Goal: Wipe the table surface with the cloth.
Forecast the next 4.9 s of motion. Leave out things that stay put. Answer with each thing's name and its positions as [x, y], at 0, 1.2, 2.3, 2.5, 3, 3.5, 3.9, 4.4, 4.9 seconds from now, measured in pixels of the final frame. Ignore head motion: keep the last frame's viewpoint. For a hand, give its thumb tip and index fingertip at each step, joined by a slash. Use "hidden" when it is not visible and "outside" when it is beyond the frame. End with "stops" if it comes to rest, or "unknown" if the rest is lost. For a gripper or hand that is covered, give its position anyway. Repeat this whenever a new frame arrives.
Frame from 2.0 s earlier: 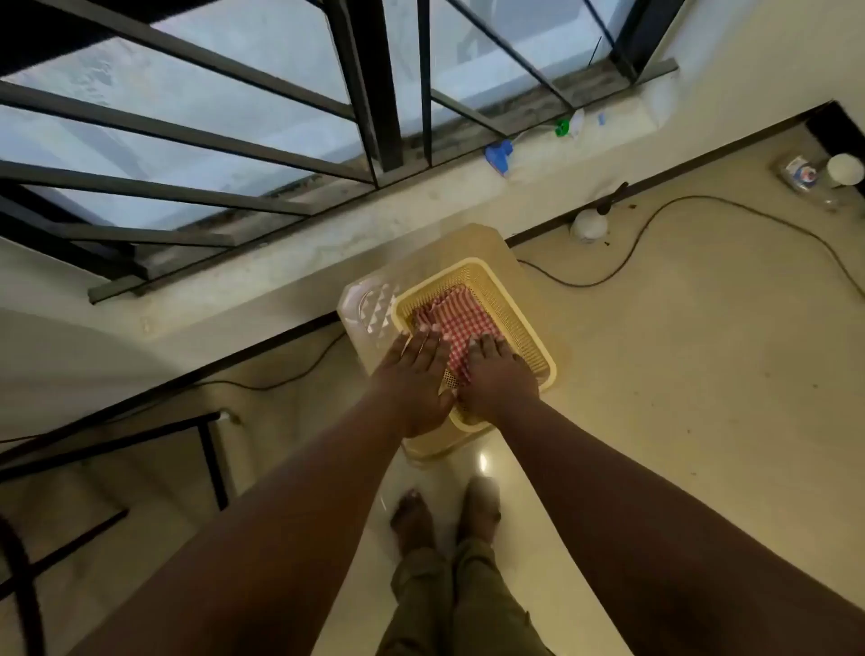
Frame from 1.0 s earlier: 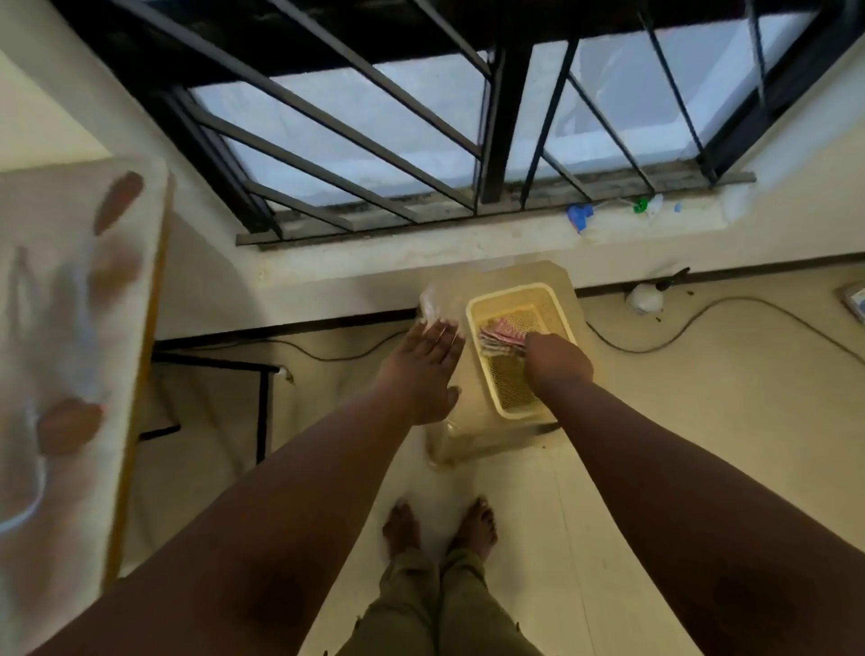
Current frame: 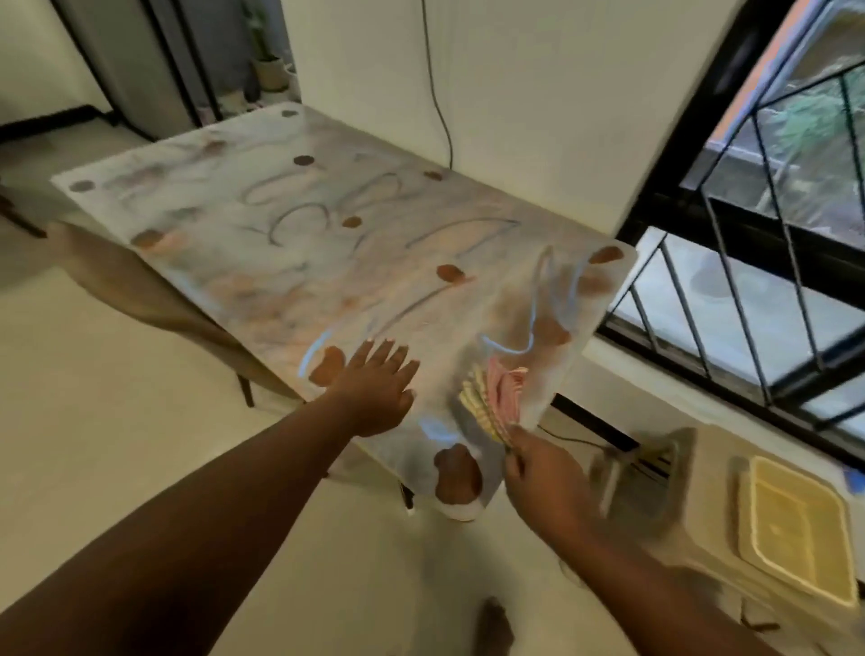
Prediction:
red and white checkered cloth: [496, 400] [451, 468] [454, 438] [444, 466] [497, 389] [526, 377] [498, 398] [516, 352] [557, 326]
left hand: [414, 387]/[417, 352] [425, 372]/[430, 344] [423, 370]/[430, 346] [423, 369]/[429, 345] [422, 369]/[428, 345] [430, 362]/[428, 341] [432, 365]/[425, 344] [451, 346]/[446, 332] [488, 317]/[483, 288]
right hand: [512, 448]/[497, 446] [463, 512]/[450, 472] [446, 471]/[436, 435] [449, 506]/[436, 475] [491, 417]/[487, 385] [543, 398]/[522, 368] [503, 425]/[481, 396] [515, 372]/[499, 347] [564, 343]/[555, 315]

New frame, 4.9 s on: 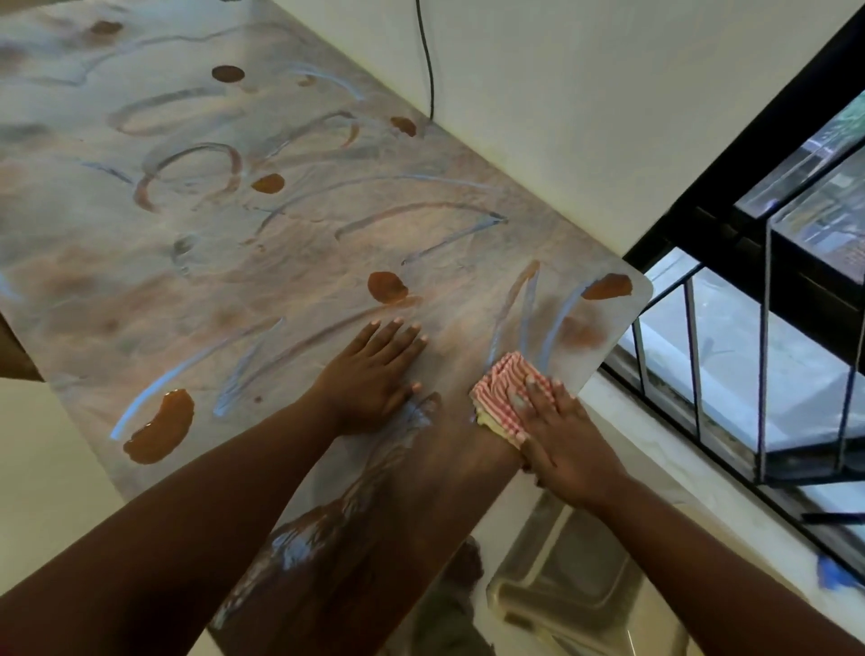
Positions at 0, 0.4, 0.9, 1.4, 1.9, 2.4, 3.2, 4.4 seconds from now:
red and white checkered cloth: [520, 400] [489, 434] [526, 358] [574, 308] [597, 278] [611, 269] [597, 273] [572, 266]
left hand: [423, 380]/[427, 330] [420, 373]/[418, 332] [486, 322]/[483, 283] [516, 304]/[516, 270] [511, 300]/[512, 270] [517, 295]/[509, 271] [514, 299]/[512, 271] [510, 299]/[514, 265]
right hand: [524, 430]/[521, 385] [499, 468]/[475, 425] [520, 384]/[504, 344] [581, 336]/[567, 299] [604, 297]/[595, 264] [624, 288]/[612, 259] [606, 297]/[592, 268] [584, 285]/[569, 256]

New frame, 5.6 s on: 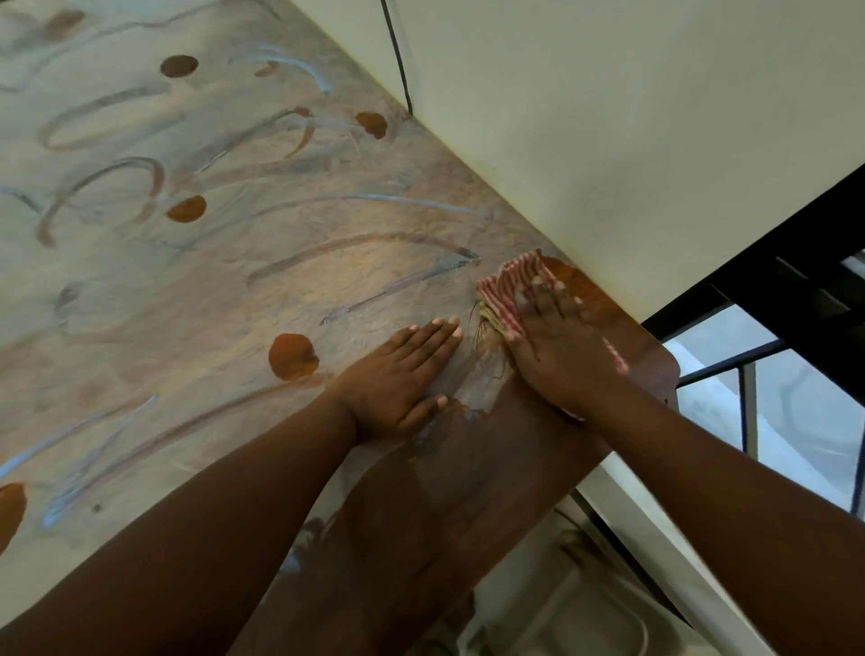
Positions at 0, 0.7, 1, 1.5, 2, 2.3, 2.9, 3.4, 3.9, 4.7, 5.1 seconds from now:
red and white checkered cloth: [532, 304] [455, 363] [444, 415] [358, 508] [295, 570] [256, 566] outside outside outside outside outside
left hand: [451, 392]/[456, 326] [338, 458]/[361, 374] [276, 469]/[303, 392] [271, 447]/[307, 389] [262, 446]/[307, 390] [262, 444]/[308, 391] [242, 451]/[293, 396] [230, 459]/[266, 414] [231, 460]/[269, 413] [222, 470]/[268, 418] [222, 470]/[266, 418]
right hand: [513, 328]/[524, 282] [424, 388]/[441, 334] [438, 450]/[442, 388] [357, 556]/[359, 484] [292, 624]/[294, 546] [191, 599]/[236, 520] outside/[114, 626] outside outside/[22, 625] outside outside/[42, 642]

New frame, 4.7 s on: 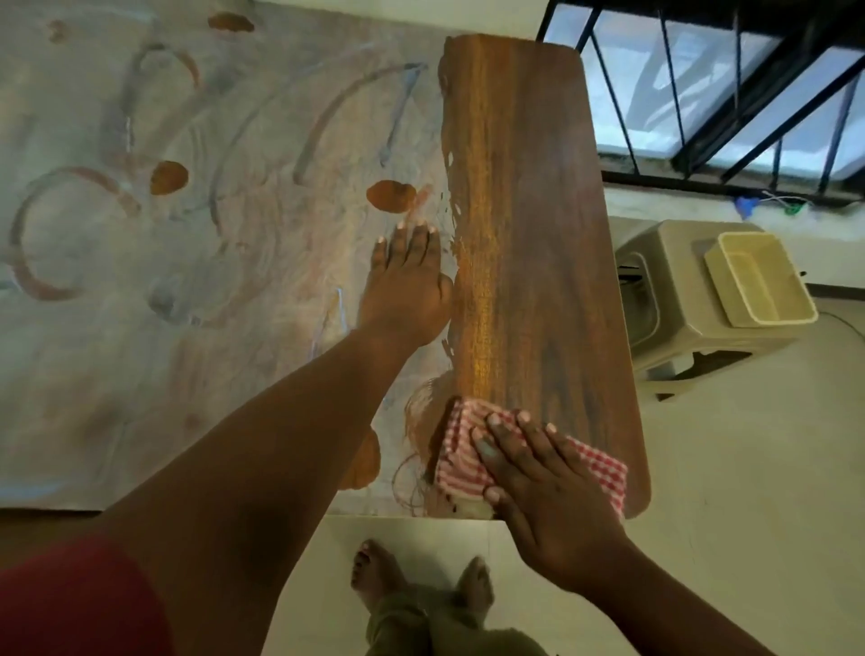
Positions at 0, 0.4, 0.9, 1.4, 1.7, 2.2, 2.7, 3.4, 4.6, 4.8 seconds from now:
red and white checkered cloth: [524, 461] [513, 448] [484, 458] [456, 405] [489, 429] [421, 486] [388, 500] [456, 389] [476, 265] [450, 215]
left hand: [440, 270]/[429, 226] [439, 271]/[428, 225] [438, 273]/[429, 223] [422, 267]/[405, 227] [332, 334]/[323, 282] [320, 333]/[324, 285] [314, 330]/[323, 288] [307, 336]/[324, 290] [318, 265]/[323, 280] [334, 199]/[333, 208]
right hand: [495, 485]/[481, 431] [481, 479]/[463, 429] [443, 490]/[428, 451] [415, 439]/[393, 395] [455, 457]/[429, 416] [384, 521]/[359, 480] [348, 533]/[323, 489] [425, 407]/[408, 362] [445, 284]/[430, 245] [407, 216]/[405, 183]

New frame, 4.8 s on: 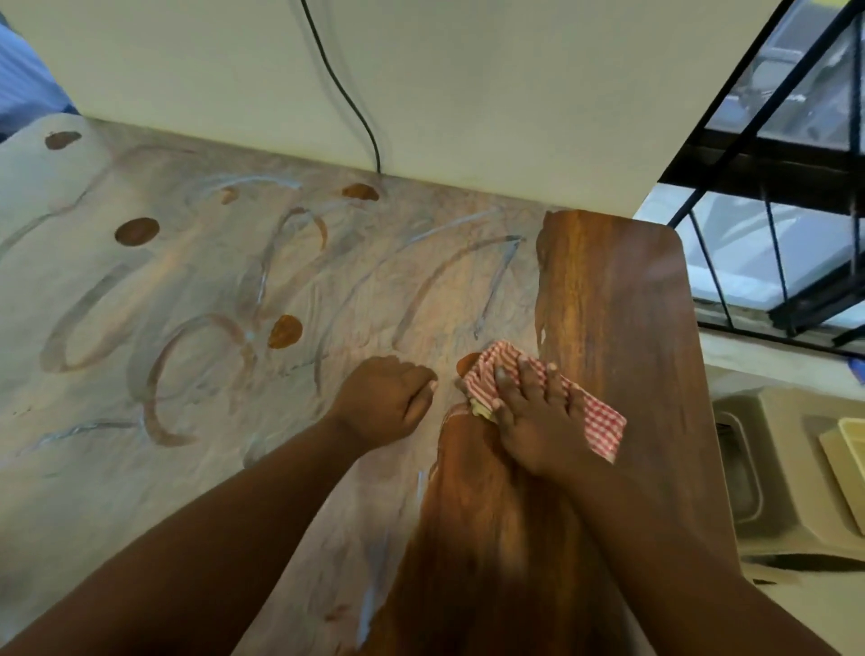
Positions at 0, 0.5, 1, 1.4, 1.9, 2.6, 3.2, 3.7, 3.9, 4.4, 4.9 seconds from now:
red and white checkered cloth: [539, 403] [539, 377] [540, 361] [521, 284] [541, 232] [541, 218] [517, 216] [525, 220] [500, 215] stops
left hand: [430, 383]/[426, 383] [451, 332]/[443, 295] [447, 328]/[443, 291] [446, 327]/[443, 292] [447, 321]/[444, 283] [451, 321]/[446, 283] stops
right hand: [495, 399]/[497, 360] [502, 380]/[502, 341] [507, 373]/[499, 339] [483, 288]/[482, 259] [504, 230]/[511, 210] [515, 219]/[506, 199] [490, 217]/[482, 196] [498, 220]/[488, 201] [471, 218]/[465, 194] [465, 220]/[467, 198] [464, 212]/[467, 193]

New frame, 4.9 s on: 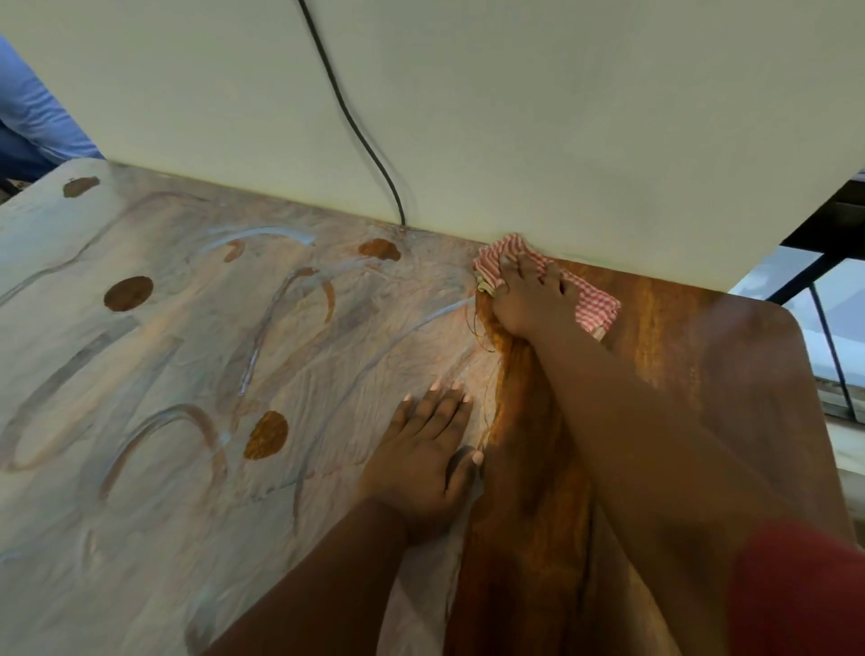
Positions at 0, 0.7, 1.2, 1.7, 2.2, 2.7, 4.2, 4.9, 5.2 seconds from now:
red and white checkered cloth: [545, 287] [491, 322] [521, 365] [512, 400] [484, 456] [469, 552] outside outside outside
left hand: [478, 446]/[472, 387] [470, 447]/[468, 391] [480, 469]/[445, 393] [406, 486]/[386, 395] [398, 485]/[384, 395] [395, 490]/[381, 396] outside outside/[127, 603] outside/[98, 569]
right hand: [500, 282]/[505, 255] [453, 332]/[446, 300] [473, 371]/[471, 334] [460, 402]/[464, 359] [428, 461]/[433, 409] [405, 556]/[414, 488] outside outside outside

